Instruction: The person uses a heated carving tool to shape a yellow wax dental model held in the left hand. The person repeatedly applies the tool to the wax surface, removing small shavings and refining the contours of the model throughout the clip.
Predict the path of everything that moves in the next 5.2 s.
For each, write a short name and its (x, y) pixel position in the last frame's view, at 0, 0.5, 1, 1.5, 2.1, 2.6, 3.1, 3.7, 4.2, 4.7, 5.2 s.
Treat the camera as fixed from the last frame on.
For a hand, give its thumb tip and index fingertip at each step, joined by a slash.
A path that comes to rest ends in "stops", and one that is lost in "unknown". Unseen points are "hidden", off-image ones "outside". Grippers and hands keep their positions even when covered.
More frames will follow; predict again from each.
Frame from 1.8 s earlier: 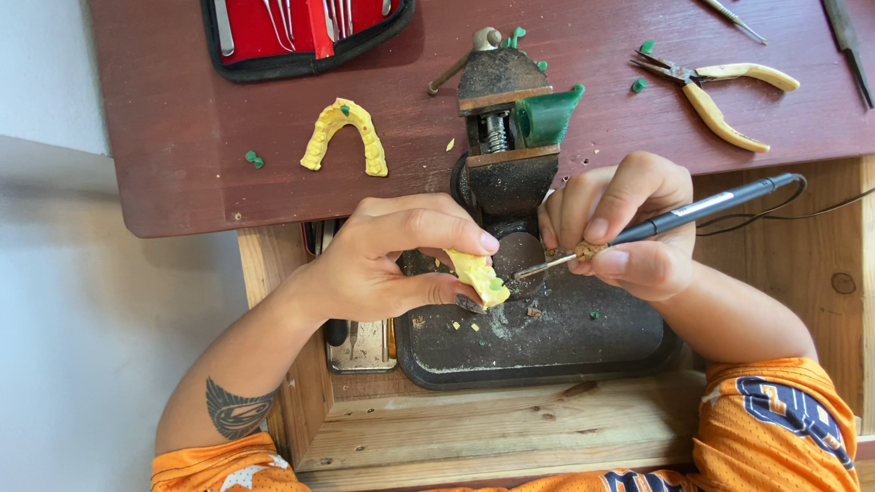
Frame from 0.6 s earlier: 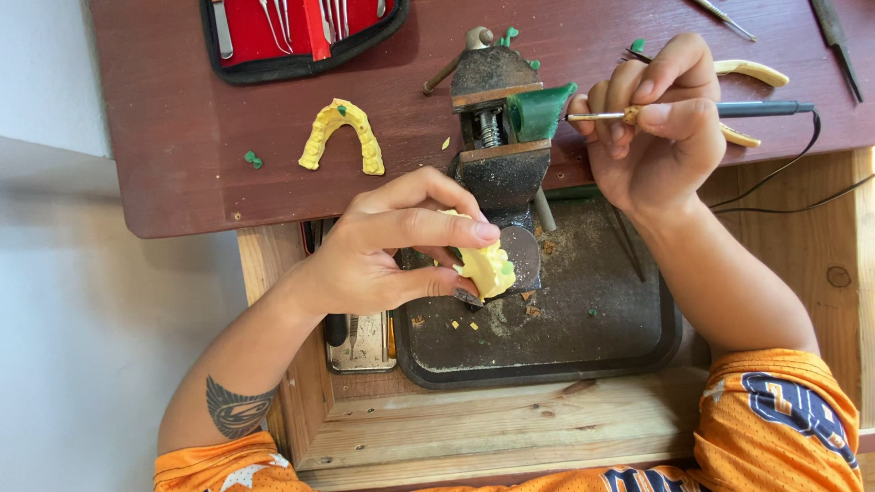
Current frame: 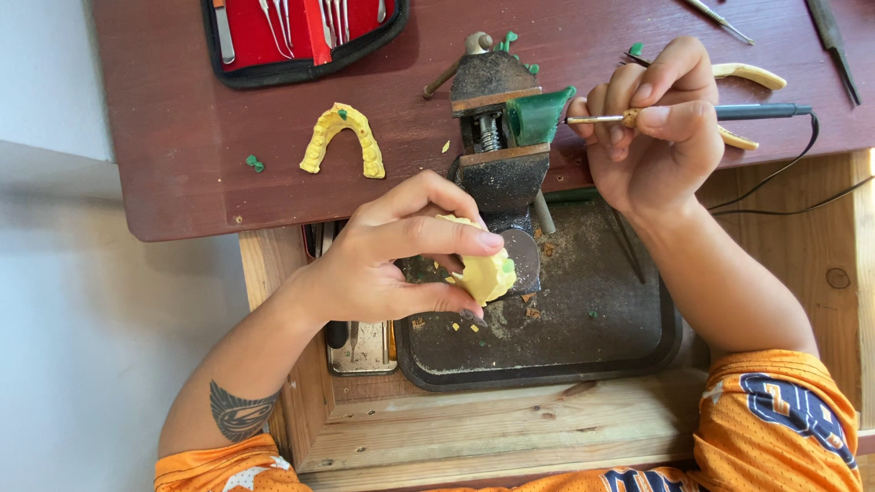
corded heated wax carving pen: (690, 115) (690, 113) (690, 113) (677, 202) (659, 219) (659, 222) (658, 219) (657, 213) (655, 206) (653, 205) (650, 198)
right hand: (641, 119)/(652, 103) (642, 119)/(651, 103) (641, 118)/(650, 102) (626, 227)/(628, 203) (588, 252)/(594, 229) (585, 256)/(592, 233) (586, 253)/(594, 230) (577, 246)/(592, 222) stops

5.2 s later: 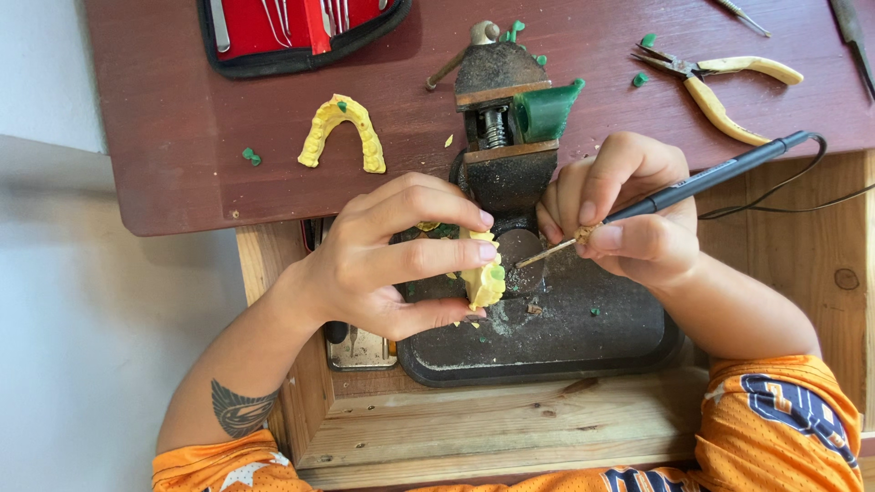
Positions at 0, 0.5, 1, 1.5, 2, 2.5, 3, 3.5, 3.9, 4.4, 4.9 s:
left hand: (478, 306)/(488, 256) (479, 304)/(489, 263) (480, 304)/(490, 263) (480, 304)/(490, 263) (481, 304)/(490, 263) (480, 302)/(491, 264) (472, 308)/(492, 271) stops
right hand: (588, 242)/(596, 217) (583, 244)/(594, 218) (584, 244)/(593, 222) (585, 246)/(596, 221) (588, 243)/(595, 215) (586, 241)/(594, 213) (590, 253)/(582, 226) stops

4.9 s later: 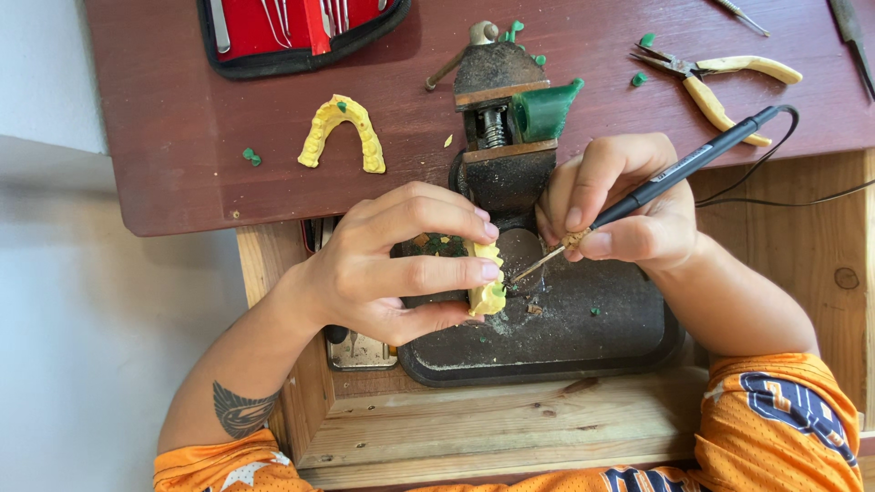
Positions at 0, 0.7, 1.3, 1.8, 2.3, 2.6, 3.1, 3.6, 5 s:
yellow dental arch model: (484, 284) (484, 284) (483, 284) (473, 292) (447, 240) (449, 247) (440, 242) (445, 249) (452, 263)
corded heated wax carving pen: (645, 194) (645, 192) (645, 192) (694, 160) (711, 109) (705, 103) stops
left hand: (476, 308)/(492, 274) (476, 304)/(490, 273) (480, 303)/(490, 274) (457, 324)/(483, 256) (375, 255)/(450, 217) (450, 310)/(459, 211) (435, 221)/(452, 193) (434, 242)/(452, 211) (444, 254)/(462, 221)
right hand: (584, 249)/(579, 223) (588, 245)/(581, 223) (586, 242)/(583, 219) (648, 184)/(646, 164) (669, 115)/(672, 96) (660, 106)/(667, 90) (655, 106)/(662, 90) stops

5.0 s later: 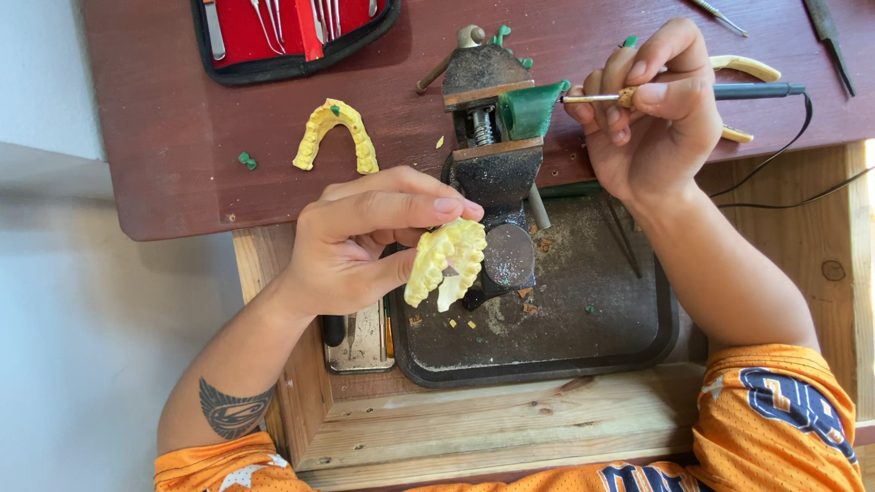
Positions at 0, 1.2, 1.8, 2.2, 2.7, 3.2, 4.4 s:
yellow dental arch model: (446, 256) (441, 260) (455, 272) (463, 272) stops
corded heated wax carving pen: (684, 94) (653, 218) (650, 214) (655, 210) (658, 208) (657, 206) (655, 196)
left hand: (438, 248)/(454, 215) (437, 263)/(450, 244) (442, 275)/(454, 233) (454, 285)/(465, 234) (451, 282)/(466, 230) stops
right hand: (637, 98)/(644, 82) (590, 247)/(598, 218) (592, 243)/(598, 215) (589, 236)/(596, 213) (583, 239)/(594, 216) (581, 239)/(589, 216) (586, 227)/(589, 206)

